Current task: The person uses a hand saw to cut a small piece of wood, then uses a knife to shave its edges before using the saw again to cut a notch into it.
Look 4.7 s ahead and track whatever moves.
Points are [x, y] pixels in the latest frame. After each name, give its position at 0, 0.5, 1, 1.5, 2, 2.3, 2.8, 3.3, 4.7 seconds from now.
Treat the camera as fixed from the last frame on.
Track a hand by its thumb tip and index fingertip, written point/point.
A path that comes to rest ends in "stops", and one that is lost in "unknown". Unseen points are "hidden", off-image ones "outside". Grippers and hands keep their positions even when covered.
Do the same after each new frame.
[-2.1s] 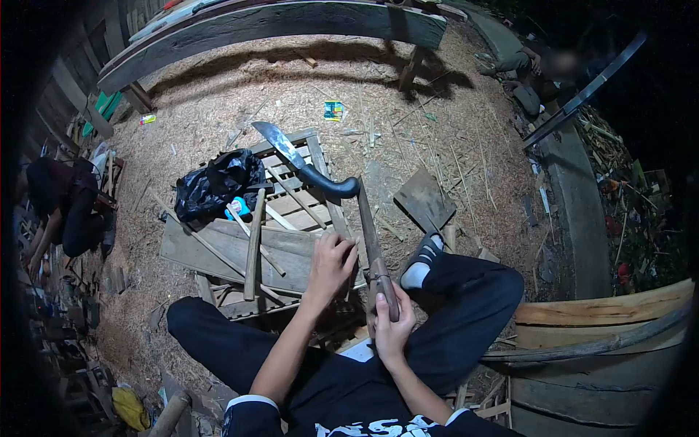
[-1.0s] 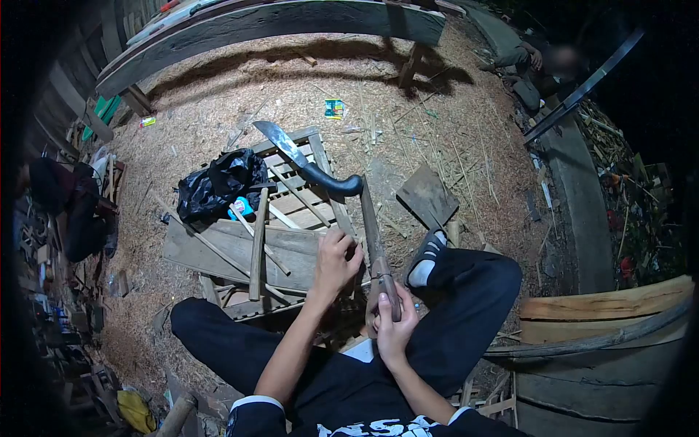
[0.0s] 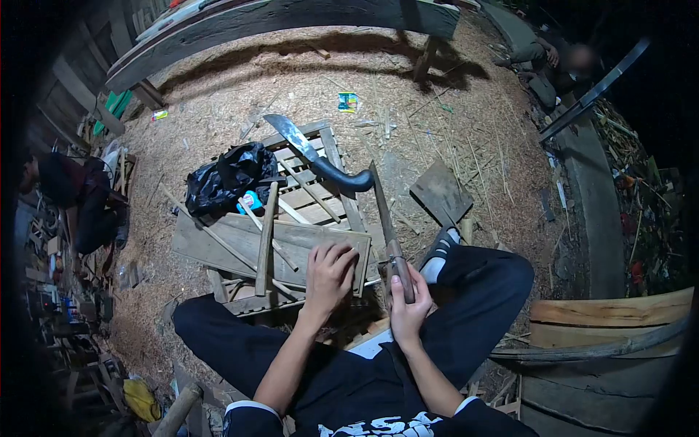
hand saw with brown handle: [391, 238] [388, 231] [392, 235] [388, 233] [402, 207] [389, 203] [384, 189] [379, 178] [395, 246]
wide grey wooden plank: [270, 250] [269, 245] [272, 237] [271, 234] [270, 235] [271, 234] [268, 228] [266, 222] [268, 220]
short bamboo strip: hidden hidden [366, 282] [366, 282] [366, 282] [366, 282] hidden hidden [355, 259]
left hand: [353, 263]/[354, 248] [360, 289]/[353, 246] [363, 269]/[355, 227] [363, 268]/[356, 231] [363, 269]/[355, 234] [363, 267]/[355, 234] [361, 251]/[351, 218] [358, 239]/[348, 205] [372, 249]/[369, 239]
right hand: [395, 276]/[403, 264] [395, 266]/[404, 254] [399, 271]/[409, 259] [395, 270]/[402, 259] [368, 235]/[376, 223] [361, 231]/[370, 221] [358, 214]/[366, 205] [354, 201]/[362, 193] [398, 287]/[416, 270]

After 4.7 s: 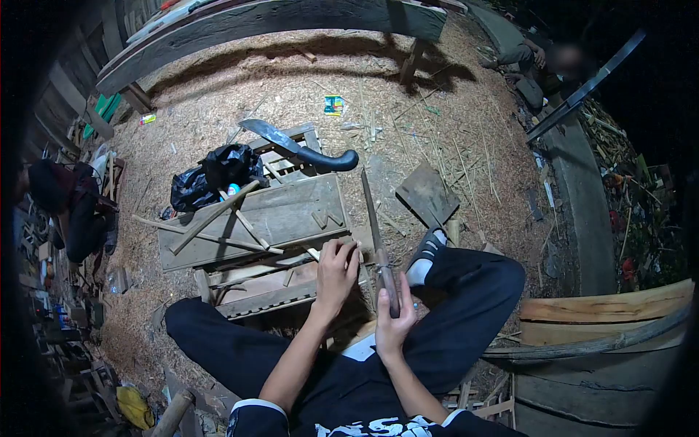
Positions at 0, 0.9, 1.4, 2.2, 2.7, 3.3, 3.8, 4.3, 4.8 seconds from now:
hand saw with brown handle: [379, 247] [363, 251] [368, 256] [365, 259] [365, 261] [364, 258] [365, 265] [363, 264] [363, 258]
right hand: [383, 288]/[402, 271] [366, 295]/[374, 284] [370, 301]/[377, 291] [371, 299]/[378, 289] [372, 300]/[377, 291] [375, 297]/[380, 289] [372, 308]/[377, 299] [371, 302]/[374, 294] [371, 293]/[375, 286]

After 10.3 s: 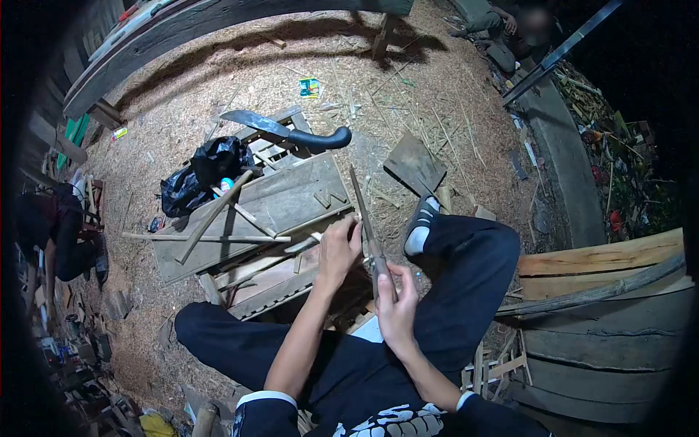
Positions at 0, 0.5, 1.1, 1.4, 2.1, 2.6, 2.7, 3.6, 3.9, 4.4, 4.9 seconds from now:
right hand: [383, 274]/[384, 265] [386, 276]/[387, 269] [385, 280]/[385, 272] [386, 284]/[387, 274] [386, 288]/[386, 278] [387, 284]/[387, 275] [387, 279]/[387, 271] [381, 278]/[381, 271] [386, 283]/[384, 275] [385, 276]/[382, 271] [383, 273]/[380, 268]

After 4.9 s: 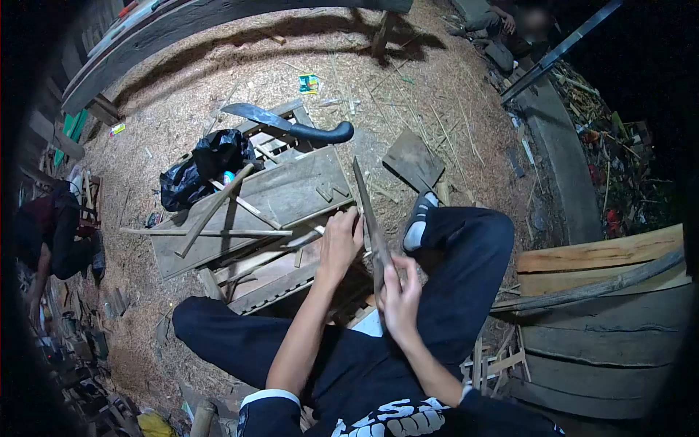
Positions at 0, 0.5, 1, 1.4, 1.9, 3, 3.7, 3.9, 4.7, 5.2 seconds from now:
hand saw with brown handle: [376, 229] [373, 225] [374, 230] [377, 237] [376, 236] [377, 234] [372, 218] [372, 216] [374, 223] [374, 229]
right hand: [387, 265]/[384, 261] [384, 256]/[382, 251] [386, 261]/[386, 254] [390, 271]/[390, 265] [389, 271]/[387, 265] [388, 267]/[387, 261] [381, 248]/[380, 243] [384, 245]/[380, 240] [387, 253]/[385, 248] [387, 265]/[384, 259]

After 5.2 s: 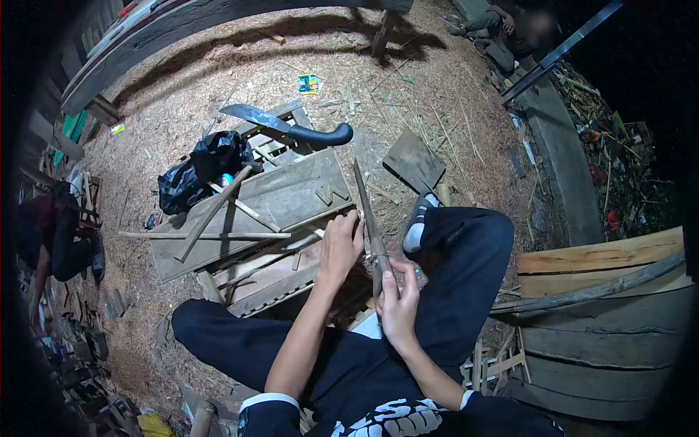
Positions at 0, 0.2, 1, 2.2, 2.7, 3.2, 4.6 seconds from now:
hand saw with brown handle: [374, 233] [370, 219] [387, 222] [271, 196] [268, 197] [275, 189] [275, 189]
short bamboo strip: [341, 244] [341, 246] [343, 247] [273, 258] [284, 253] [316, 238] [319, 234]
left hand: [359, 218]/[354, 215] [360, 220]/[354, 218] [358, 219]/[352, 214] [277, 264]/[278, 254] [295, 254]/[284, 242] [320, 246]/[307, 231] [318, 240]/[313, 223]
right hand: [386, 269]/[383, 263] [383, 257]/[380, 251] [399, 252]/[397, 245] [309, 239]/[296, 215] [310, 231]/[302, 212] [324, 238]/[324, 225] [329, 231]/[332, 220]

